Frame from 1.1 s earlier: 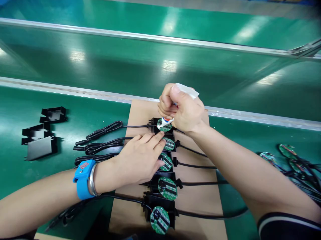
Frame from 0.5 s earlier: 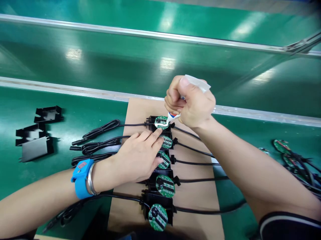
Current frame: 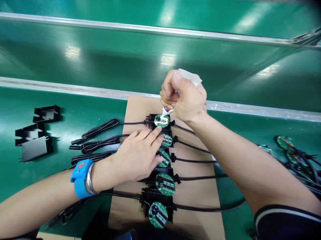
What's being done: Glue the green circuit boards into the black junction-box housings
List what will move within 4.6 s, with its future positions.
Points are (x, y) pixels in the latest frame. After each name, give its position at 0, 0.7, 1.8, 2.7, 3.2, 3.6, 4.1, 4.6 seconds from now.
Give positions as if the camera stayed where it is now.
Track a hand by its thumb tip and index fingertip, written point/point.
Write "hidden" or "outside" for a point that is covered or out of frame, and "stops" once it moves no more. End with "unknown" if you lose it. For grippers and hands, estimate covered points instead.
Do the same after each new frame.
white glue tube: (178, 95) (184, 119) (188, 114) (192, 145) (202, 146) (197, 142) (201, 179) (197, 189)
left hand: (196, 154)/(196, 134) (195, 173)/(200, 153) (194, 171)/(199, 152) (180, 186)/(196, 171) (180, 186)/(197, 171) (179, 186)/(196, 170) (180, 214)/(204, 199) (179, 213)/(201, 200)
right hand: (206, 68)/(206, 93) (215, 95)/(211, 117) (220, 92)/(216, 114) (233, 129)/(224, 150) (246, 129)/(234, 152) (237, 127)/(227, 144) (255, 167)/(240, 187) (241, 176)/(236, 198)

